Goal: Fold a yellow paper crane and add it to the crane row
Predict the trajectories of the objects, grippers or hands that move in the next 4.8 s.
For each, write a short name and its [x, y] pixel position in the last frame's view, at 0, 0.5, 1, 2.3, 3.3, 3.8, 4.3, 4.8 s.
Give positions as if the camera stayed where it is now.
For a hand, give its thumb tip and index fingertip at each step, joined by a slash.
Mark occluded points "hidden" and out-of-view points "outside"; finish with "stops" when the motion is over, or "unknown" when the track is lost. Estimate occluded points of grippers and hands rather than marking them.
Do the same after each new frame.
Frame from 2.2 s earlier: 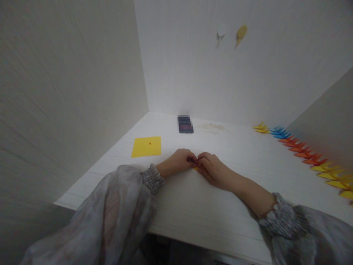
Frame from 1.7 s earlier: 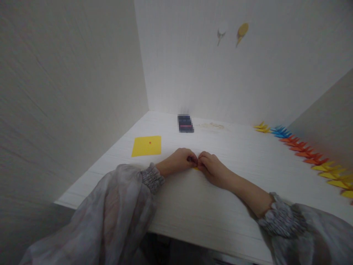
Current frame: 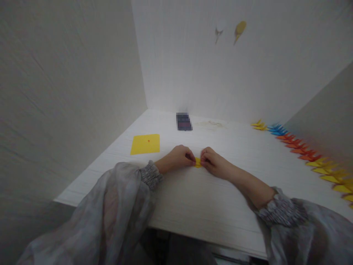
partly folded yellow paper crane: [198, 162] [198, 162] [197, 162] [197, 163] [195, 162] [197, 162] [198, 163] [195, 170]
left hand: [195, 164]/[195, 162] [195, 163]/[195, 162] [195, 162]/[194, 162] [195, 164]/[193, 162] [193, 163]/[192, 163] [189, 163]/[191, 163] [191, 158]/[196, 161] [197, 163]/[200, 162]
right hand: [202, 162]/[203, 165] [202, 162]/[203, 165] [201, 161]/[202, 165] [198, 162]/[201, 162] [195, 161]/[198, 158] [203, 164]/[200, 159] [204, 165]/[204, 166] [200, 171]/[196, 169]

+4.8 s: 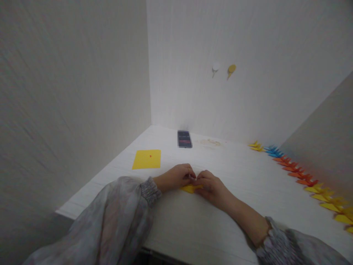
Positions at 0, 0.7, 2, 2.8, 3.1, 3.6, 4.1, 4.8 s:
left hand: [192, 181]/[196, 181] [191, 183]/[194, 184] [190, 189]/[195, 180] [193, 191]/[194, 179] [191, 189]/[194, 180] [190, 189]/[195, 180] [191, 192]/[194, 180] [191, 192]/[195, 180]
right hand: [195, 190]/[191, 188] [194, 193]/[192, 195] [196, 185]/[194, 189] [196, 185]/[195, 188] [197, 184]/[195, 188] [197, 187]/[198, 190] [197, 186]/[197, 189] [196, 188]/[199, 185]

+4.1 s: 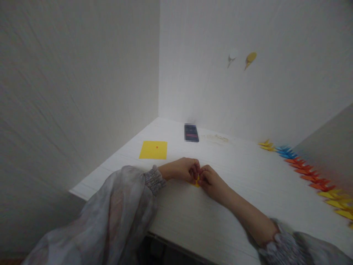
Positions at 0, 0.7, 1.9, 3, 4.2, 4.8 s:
partly folded yellow paper crane: [197, 183] [197, 182] [198, 183] [198, 179] [201, 169] [199, 175]
left hand: [195, 185]/[199, 174] [195, 185]/[200, 174] [190, 185]/[201, 175] [199, 184]/[197, 175] [201, 171]/[201, 170] [197, 175]/[198, 177]
right hand: [201, 180]/[201, 183] [200, 182]/[203, 180] [204, 182]/[202, 178] [199, 180]/[202, 178] [206, 171]/[204, 171] [203, 180]/[200, 181]

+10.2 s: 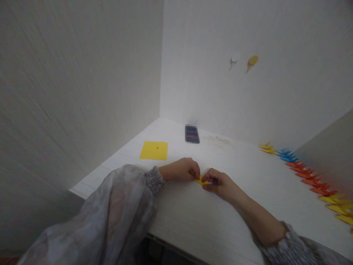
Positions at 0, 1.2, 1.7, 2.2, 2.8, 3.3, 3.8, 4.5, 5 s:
partly folded yellow paper crane: [202, 182] [205, 185] [198, 184] [196, 187] [197, 185] stops
left hand: [194, 178]/[198, 181] [200, 183]/[200, 184] [200, 183]/[201, 183] [199, 184]/[204, 176] [199, 184]/[205, 174] [198, 185]/[204, 175] [199, 183]/[204, 176] [199, 189]/[202, 174] [199, 191]/[201, 174]
right hand: [203, 186]/[203, 181] [213, 180]/[209, 187] [204, 197]/[197, 194] [204, 190]/[199, 189] [204, 186]/[201, 189] [204, 183]/[204, 187] stops

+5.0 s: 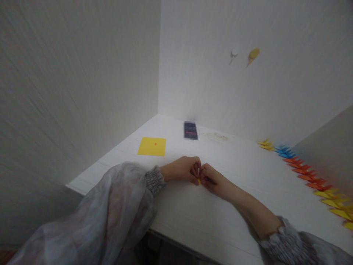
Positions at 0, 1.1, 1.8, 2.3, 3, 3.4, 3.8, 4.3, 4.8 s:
partly folded yellow paper crane: [199, 181] [200, 181] [199, 180] [200, 181] [203, 182] [199, 181] [199, 178] [206, 176] [207, 166]
left hand: [199, 187]/[200, 171] [197, 186]/[199, 171] [198, 185]/[199, 171] [196, 185]/[200, 172] [193, 186]/[199, 172] [200, 183]/[202, 170] [205, 176]/[204, 175] [208, 176]/[206, 174] [207, 168]/[205, 165]
right hand: [202, 181]/[204, 184] [202, 182]/[200, 178] [197, 181]/[201, 176] [204, 183]/[202, 177] [211, 182]/[206, 171] [202, 183]/[203, 180] [205, 179]/[205, 178] [211, 174]/[214, 167] [211, 168]/[209, 169]

